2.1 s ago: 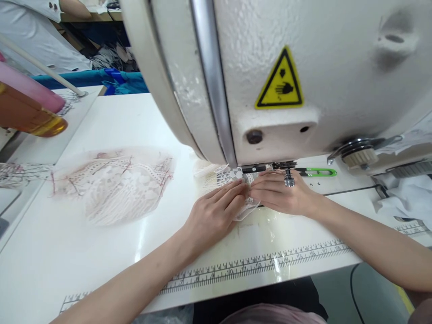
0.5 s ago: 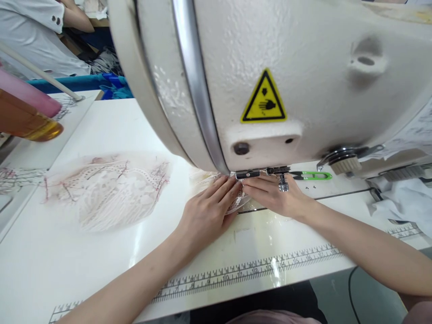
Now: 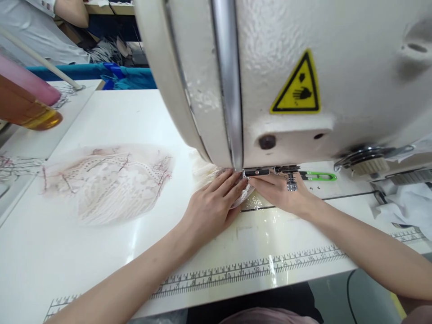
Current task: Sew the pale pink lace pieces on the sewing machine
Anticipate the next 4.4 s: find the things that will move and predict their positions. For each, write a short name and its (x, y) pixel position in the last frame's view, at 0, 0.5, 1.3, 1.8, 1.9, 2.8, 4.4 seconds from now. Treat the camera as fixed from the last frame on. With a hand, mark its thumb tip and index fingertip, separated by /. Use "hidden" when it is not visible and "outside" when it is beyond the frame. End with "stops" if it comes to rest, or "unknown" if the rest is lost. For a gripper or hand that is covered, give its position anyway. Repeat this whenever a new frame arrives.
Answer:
pale pink lace piece: (224, 180) (222, 178) (219, 176) (218, 174) (218, 174) (219, 174) (209, 165)
left hand: (242, 198)/(248, 181) (233, 199)/(247, 187) (230, 195)/(241, 184) (233, 199)/(240, 183) (234, 200)/(240, 182) (236, 200)/(247, 185) (235, 194)/(241, 180)
right hand: (260, 184)/(248, 184) (268, 179)/(251, 181) (252, 191)/(243, 197) (260, 189)/(248, 195) (261, 188)/(250, 193) (267, 181)/(252, 181) (256, 186)/(242, 190)

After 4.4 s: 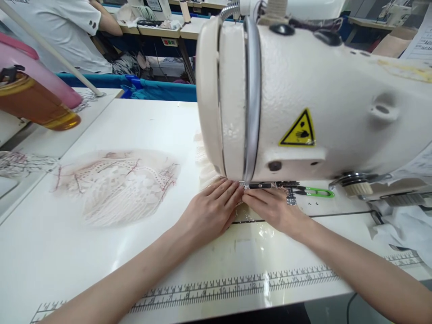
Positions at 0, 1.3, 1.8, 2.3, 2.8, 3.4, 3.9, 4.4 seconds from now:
pale pink lace piece: (215, 175) (214, 172) (216, 177) (213, 173) (212, 173) (211, 172) (209, 166) (218, 139)
left hand: (237, 205)/(243, 191) (245, 205)/(248, 190) (245, 208)/(248, 192) (243, 204)/(244, 192) (242, 202)/(243, 189) (242, 201)/(243, 186) (240, 181)/(237, 180) (221, 162)/(227, 154)
right hand: (257, 198)/(243, 201) (256, 199)/(251, 189) (253, 205)/(250, 194) (249, 206)/(247, 193) (248, 207)/(246, 191) (252, 200)/(250, 190) (260, 192)/(254, 188) (261, 197)/(258, 196)

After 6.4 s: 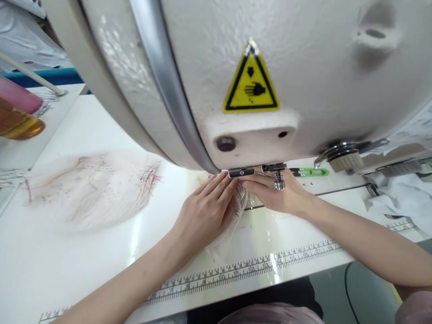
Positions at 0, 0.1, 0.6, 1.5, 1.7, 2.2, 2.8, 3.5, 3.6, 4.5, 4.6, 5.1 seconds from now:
pale pink lace piece: (226, 219) (225, 217) (225, 208) (220, 205) (218, 198) (226, 187) (221, 185) (223, 188) (223, 188) (219, 184) (217, 183) (216, 181)
left hand: (235, 199)/(239, 178) (234, 197)/(238, 178) (233, 197)/(238, 178) (219, 252)/(228, 223) (199, 236)/(216, 222) (217, 192)/(224, 199) (224, 201)/(240, 184) (227, 197)/(238, 179) (229, 199)/(238, 180) (228, 200)/(240, 184) (224, 199)/(239, 187) (221, 197)/(233, 183)
right hand: (255, 182)/(245, 185) (255, 183)/(244, 185) (256, 183)/(243, 184) (257, 185)/(244, 187) (254, 193)/(241, 192) (251, 189)/(243, 192) (248, 191)/(238, 199) (248, 190)/(238, 197) (252, 189)/(240, 194) (254, 185)/(241, 188) (248, 188)/(236, 193) (246, 191)/(231, 194)

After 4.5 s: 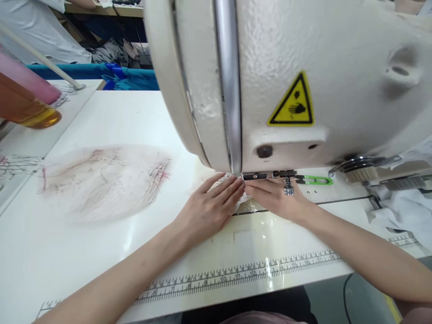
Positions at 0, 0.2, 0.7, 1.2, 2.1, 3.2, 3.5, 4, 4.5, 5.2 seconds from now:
pale pink lace piece: (226, 185) (224, 184) (223, 182) (221, 178) (222, 179) (222, 179) (222, 180) (221, 183) (222, 184) (227, 189)
left hand: (235, 201)/(247, 187) (231, 200)/(246, 190) (229, 198)/(241, 185) (231, 201)/(237, 184) (233, 206)/(241, 185) (225, 198)/(238, 193) (223, 194)/(235, 190) (231, 202)/(224, 208) (234, 210)/(241, 187) (231, 208)/(243, 187)
right hand: (260, 189)/(247, 191) (255, 191)/(242, 195) (252, 194)/(237, 196) (255, 192)/(241, 196) (256, 189)/(248, 190) (257, 190)/(244, 193) (254, 189)/(244, 193) (238, 209)/(238, 212) (240, 212)/(238, 216) (238, 212)/(239, 216)

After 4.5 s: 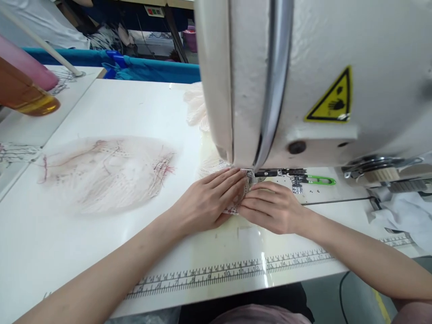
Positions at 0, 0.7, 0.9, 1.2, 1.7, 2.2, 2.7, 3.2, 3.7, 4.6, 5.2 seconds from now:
pale pink lace piece: (228, 180) (232, 185) (233, 184) (233, 187) (234, 188) (235, 191) (228, 180) (224, 176) (222, 172) (221, 169) (216, 165)
left hand: (240, 206)/(246, 184) (236, 204)/(248, 183) (237, 205)/(248, 183) (239, 202)/(249, 182) (242, 201)/(251, 180) (241, 203)/(251, 181) (244, 203)/(252, 189) (240, 196)/(243, 190) (241, 192)/(242, 187) stops
right hand: (245, 208)/(243, 212) (244, 208)/(244, 212) (245, 207)/(244, 211) (250, 205)/(245, 209) (257, 196)/(250, 204) (262, 188)/(256, 192) (269, 184)/(259, 187) (259, 191)/(246, 197) (260, 188)/(248, 192) (260, 182)/(247, 171) (258, 177)/(250, 172)

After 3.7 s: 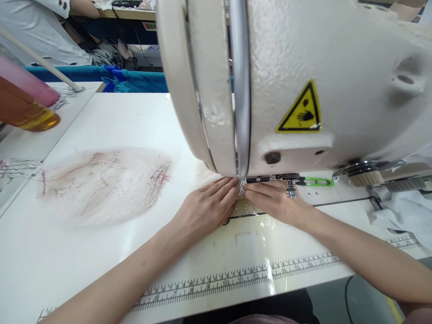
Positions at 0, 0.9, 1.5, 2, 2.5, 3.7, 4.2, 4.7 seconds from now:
pale pink lace piece: (218, 179) (217, 176) (212, 171) (213, 174) (211, 175) (213, 139) hidden hidden
pale pink lace piece: (107, 186) (107, 186) (107, 186) (107, 186) (107, 186) (107, 186) (121, 183) (133, 186)
left hand: (237, 198)/(238, 193) (236, 199)/(244, 185) (235, 197)/(244, 185) (235, 196)/(242, 185) (234, 195)/(240, 185) (230, 165)/(231, 161) (134, 192)/(141, 193) (113, 183)/(113, 191)
right hand: (257, 193)/(245, 197) (257, 187)/(243, 177) (254, 182)/(247, 177) (251, 195)/(245, 185) (251, 195)/(245, 184) (259, 192)/(256, 184) (261, 191)/(252, 183) (258, 190)/(256, 181)

